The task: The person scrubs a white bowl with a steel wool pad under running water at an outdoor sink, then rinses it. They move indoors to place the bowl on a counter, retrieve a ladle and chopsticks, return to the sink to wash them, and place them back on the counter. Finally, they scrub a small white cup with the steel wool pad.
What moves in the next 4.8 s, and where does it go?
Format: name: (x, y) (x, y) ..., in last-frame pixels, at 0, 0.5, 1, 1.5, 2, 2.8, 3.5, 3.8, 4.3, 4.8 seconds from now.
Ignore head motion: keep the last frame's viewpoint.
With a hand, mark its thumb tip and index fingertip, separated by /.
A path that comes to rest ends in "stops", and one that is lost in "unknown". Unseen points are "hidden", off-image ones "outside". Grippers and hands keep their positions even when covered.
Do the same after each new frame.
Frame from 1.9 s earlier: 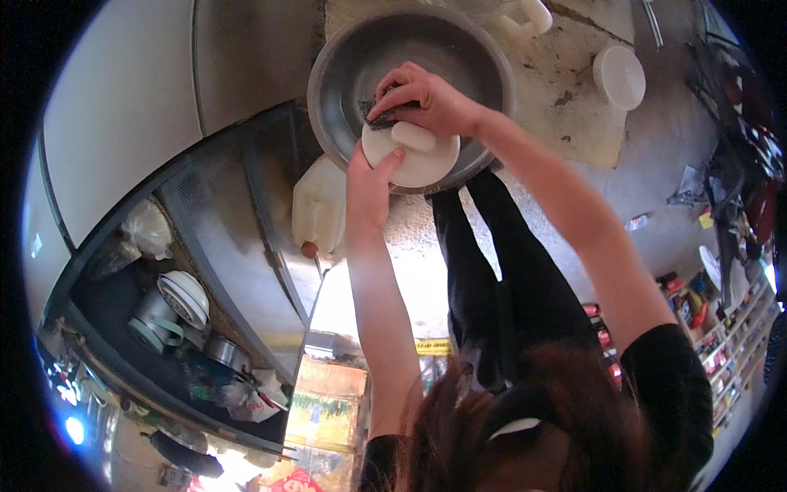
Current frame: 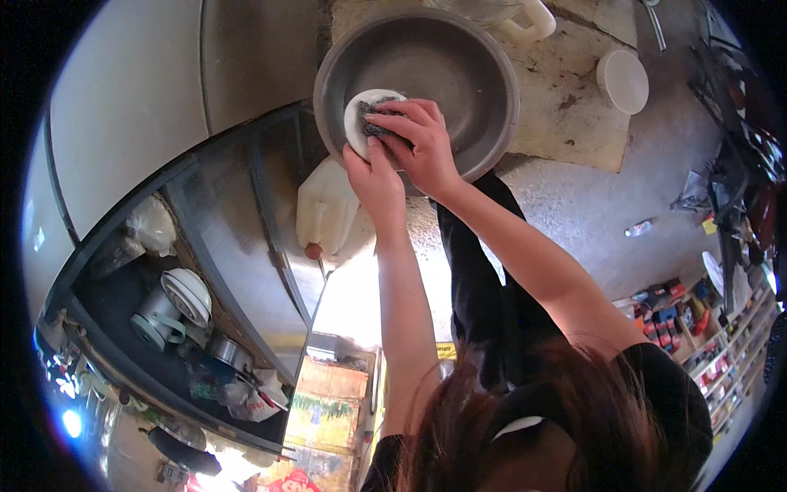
white round kettle lid: (374, 123) (354, 138) (376, 139) (391, 160) (366, 165) (558, 100) stops
steel wool pad: (381, 119) (439, 122) (406, 110) (372, 115) (423, 108) (426, 158) (490, 103) outside outside hidden
glass kettle with white handle: (482, 7) (482, 7) (482, 7) (482, 7) (482, 7) (482, 7) (482, 7) (482, 7) outside (518, 10)
left hand: (371, 138)/(363, 130) (345, 164)/(331, 158) (368, 157)/(348, 146) (376, 158)/(361, 143) (349, 180)/(337, 163) (563, 114)/(562, 107) (473, 87)/(458, 63) (551, 48)/(534, 39) (571, 55)/(561, 55) (562, 58)/(557, 70)
right hand: (385, 138)/(374, 119) (441, 126)/(437, 110) (413, 124)/(403, 111) (389, 134)/(374, 131) (427, 123)/(418, 113) (429, 170)/(423, 158) (498, 104)/(491, 89) outside outside (502, 19)/(497, 14)

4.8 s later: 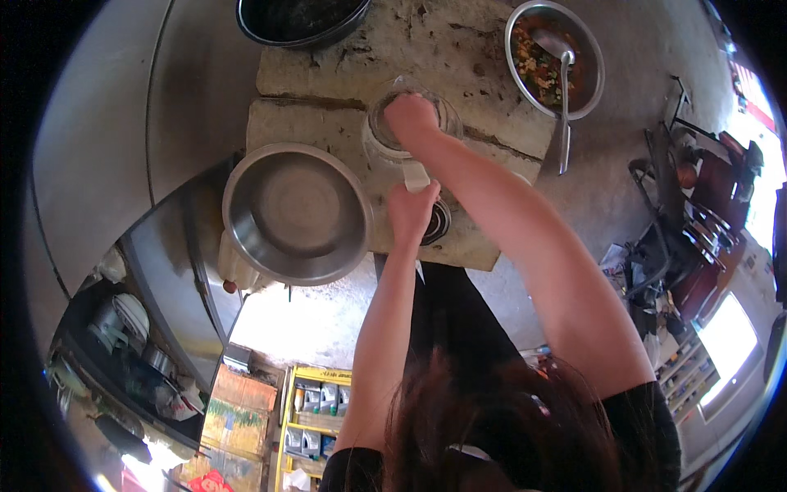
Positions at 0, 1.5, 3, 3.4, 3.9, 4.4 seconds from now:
left hand: (435, 183)/(432, 190) (448, 185)/(441, 194) (452, 183)/(447, 192) (449, 184)/(440, 196) (449, 181)/(442, 187) (443, 176)/(434, 181)
right hand: (403, 125)/(402, 117) (395, 103)/(412, 107) (410, 95)/(422, 105) (413, 104)/(425, 106) (400, 146)/(397, 112) (403, 132)/(408, 104)

